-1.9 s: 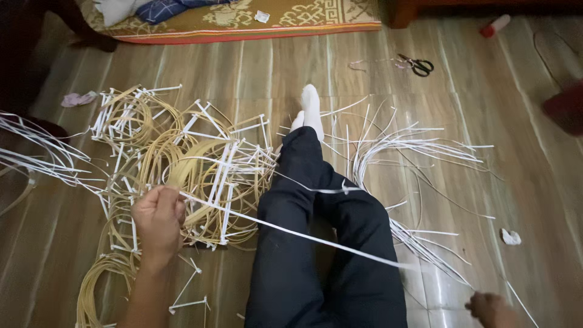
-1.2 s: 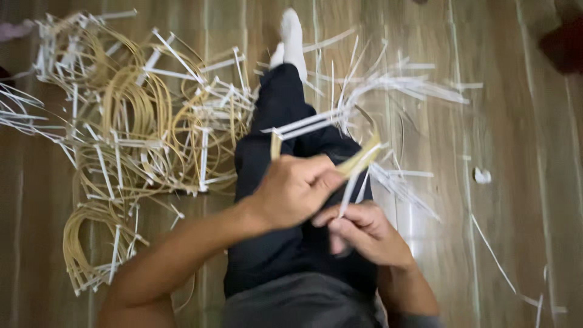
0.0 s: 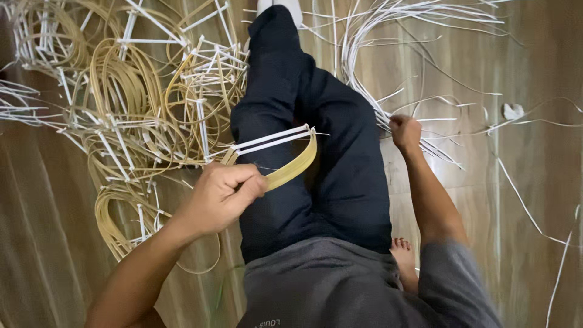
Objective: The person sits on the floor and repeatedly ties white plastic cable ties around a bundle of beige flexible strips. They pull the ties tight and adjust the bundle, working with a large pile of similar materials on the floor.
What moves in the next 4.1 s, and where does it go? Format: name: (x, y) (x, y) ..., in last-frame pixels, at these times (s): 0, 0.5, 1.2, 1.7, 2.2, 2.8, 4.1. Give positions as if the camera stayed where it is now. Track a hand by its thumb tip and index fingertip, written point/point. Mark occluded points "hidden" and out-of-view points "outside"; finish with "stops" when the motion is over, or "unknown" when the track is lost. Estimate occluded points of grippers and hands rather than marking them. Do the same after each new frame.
beige strip bundle with white crossbars: (271, 179) (270, 175) (265, 162) (265, 164) (254, 159) (275, 169) (252, 154)
white plastic strip: hidden (380, 117) (443, 84) (318, 132) (298, 151) (319, 138) (276, 185)
left hand: (262, 181)/(257, 194) (262, 177)/(258, 190) (253, 161)/(255, 179) (252, 167)/(254, 184) (256, 166)/(250, 171) (282, 182)/(274, 185) (240, 159)/(247, 178)
right hand: (387, 120)/(389, 116) (380, 107)/(382, 104) (463, 45)/(467, 41) (350, 175)/(340, 170) (330, 197)/(312, 190) (288, 197)/(277, 178) (288, 193)/(282, 208)

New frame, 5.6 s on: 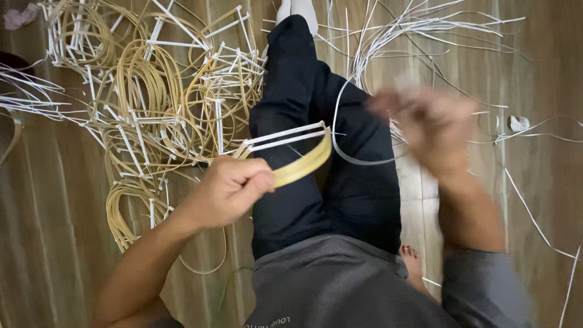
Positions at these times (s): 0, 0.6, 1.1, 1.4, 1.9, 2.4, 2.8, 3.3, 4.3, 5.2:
beige strip bundle with white crossbars: (281, 175) (288, 160) (291, 161) (292, 157) (291, 156) (294, 157) (294, 157) (295, 157) (307, 180) (283, 172)
white plastic strip: (346, 155) (324, 124) (320, 123) (321, 123) (327, 125) (329, 127) (330, 129) (328, 127) (291, 157) (277, 144)
left hand: (271, 179)/(269, 191) (276, 158)/(275, 174) (281, 162)/(276, 176) (283, 159)/(279, 175) (281, 155)/(278, 171) (280, 154)/(278, 162) (281, 155)/(279, 165) (282, 157)/(279, 167) (289, 180)/(287, 197) (282, 169)/(288, 177)
right hand: (394, 105)/(396, 90) (304, 166)/(298, 144) (312, 166)/(302, 145) (310, 164)/(302, 142) (328, 157)/(314, 154) (299, 168)/(289, 186) (296, 170)/(288, 185) (296, 170)/(292, 186) (293, 136)/(288, 135) (279, 158)/(277, 142)

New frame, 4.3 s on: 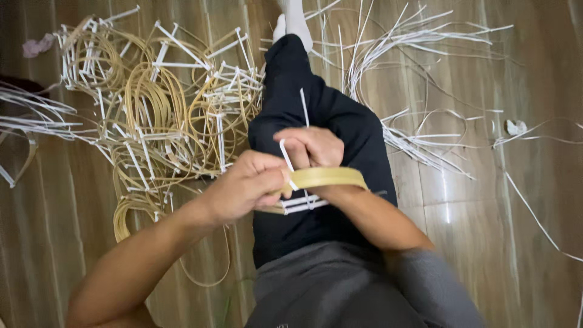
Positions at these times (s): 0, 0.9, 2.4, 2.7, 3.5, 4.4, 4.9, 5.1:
beige strip bundle with white crossbars: (302, 179) (281, 173) (283, 158) (242, 112) (279, 151) (306, 163) (280, 148) (285, 142)
white plastic strip: (286, 157) (273, 146) (293, 147) (279, 141) (278, 170) (282, 149) (316, 162) (270, 140)
left hand: (285, 179)/(284, 195) (280, 170)/(287, 178) (270, 163)/(262, 181) (221, 122)/(227, 131) (268, 156)/(268, 168) (286, 171)/(295, 182) (268, 161)/(277, 165) (283, 169)/(294, 165)
right hand: (286, 136)/(283, 137) (275, 159)/(272, 144) (276, 183)/(275, 182) (294, 180)/(293, 167) (278, 179)/(273, 170) (269, 126)/(260, 128) (304, 201)/(296, 173) (299, 166)/(296, 138)

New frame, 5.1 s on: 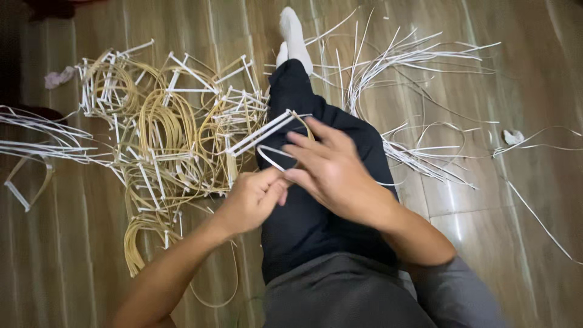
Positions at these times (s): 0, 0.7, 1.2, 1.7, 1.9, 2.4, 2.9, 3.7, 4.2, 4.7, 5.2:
beige strip bundle with white crossbars: (282, 159) (268, 159) (274, 159) (225, 116) (171, 112) (302, 163) (322, 194) (291, 153) (289, 163) (236, 113) (277, 150)
white plastic strip: (269, 157) (281, 153) (279, 154) (292, 155) (278, 153) (302, 185) (297, 171) (277, 164) (273, 136) (262, 172) (293, 179)
left hand: (281, 184)/(292, 180) (270, 168)/(259, 170) (262, 171)/(262, 179) (213, 128)/(216, 135) (164, 121)/(168, 132) (293, 173)/(285, 181) (306, 197)/(307, 208) (293, 186)/(292, 191) (281, 174)/(273, 174) (225, 125)/(224, 136) (265, 165)/(261, 171)
right hand: (295, 178)/(291, 153) (299, 192)/(295, 190) (290, 186)/(289, 182) (325, 186)/(320, 189) (395, 158)/(391, 162) (301, 198)/(298, 185) (287, 147)/(282, 151) (282, 177)/(280, 164) (294, 187)/(290, 187) (281, 208)/(282, 204) (303, 192)/(304, 167)

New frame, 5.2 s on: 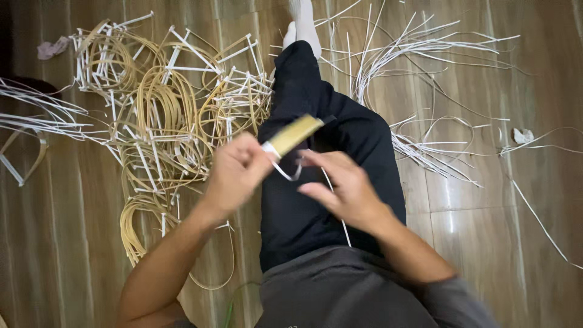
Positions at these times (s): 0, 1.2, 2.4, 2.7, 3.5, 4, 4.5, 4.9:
beige strip bundle with white crossbars: (281, 143) (289, 166) (243, 116) (165, 96) (312, 186) (288, 165) (296, 172) (282, 159)
white plastic strip: (296, 175) (277, 167) (270, 153) (279, 178) (281, 162) (272, 153) (283, 169) (262, 144)
left hand: (268, 158)/(263, 164) (275, 179)/(277, 186) (229, 126)/(230, 139) (160, 102)/(168, 111) (290, 194)/(290, 206) (275, 173)/(282, 183) (289, 187)/(297, 195) (260, 166)/(269, 174)
right hand: (307, 189)/(309, 163) (303, 195)/(302, 166) (282, 183)/(279, 182) (314, 239)/(306, 227) (274, 136)/(268, 137) (302, 198)/(298, 179) (279, 175)/(277, 164) (305, 174)/(304, 177)

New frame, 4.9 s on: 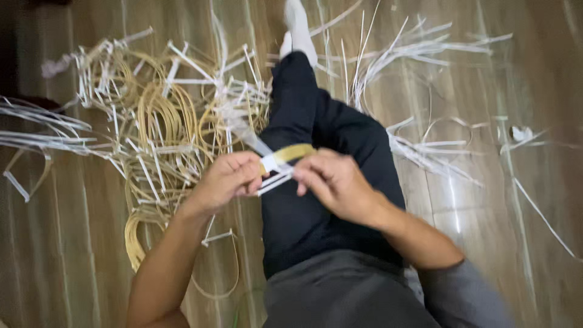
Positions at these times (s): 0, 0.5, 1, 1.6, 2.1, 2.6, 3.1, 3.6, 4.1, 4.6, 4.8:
beige strip bundle with white crossbars: (277, 159) (276, 156) (279, 161) (275, 159) (283, 167) (277, 161) (274, 155) (280, 155) (280, 172) (278, 160) (279, 165)
white plastic strip: (255, 144) (260, 139) (239, 173) (316, 222) (307, 182) (278, 110) (294, 128) (299, 173) (289, 161) (299, 171) (297, 232)
left hand: (255, 166)/(264, 174) (258, 160)/(264, 173) (271, 167)/(274, 154) (276, 165)/(269, 155) (282, 170)/(275, 157) (280, 168)/(271, 156) (273, 165)/(269, 149) (268, 160)/(270, 173) (264, 158)/(270, 169) (273, 172)/(264, 159) (272, 175)/(262, 162)
right hand: (298, 171)/(298, 174) (289, 177)/(288, 178) (278, 172)/(278, 170) (311, 193)/(304, 182) (274, 147)/(263, 134) (280, 170)/(292, 113) (282, 181)/(278, 184) (286, 196)/(280, 200) (276, 191)/(271, 197) (272, 192)/(270, 186) (294, 246)/(291, 242)

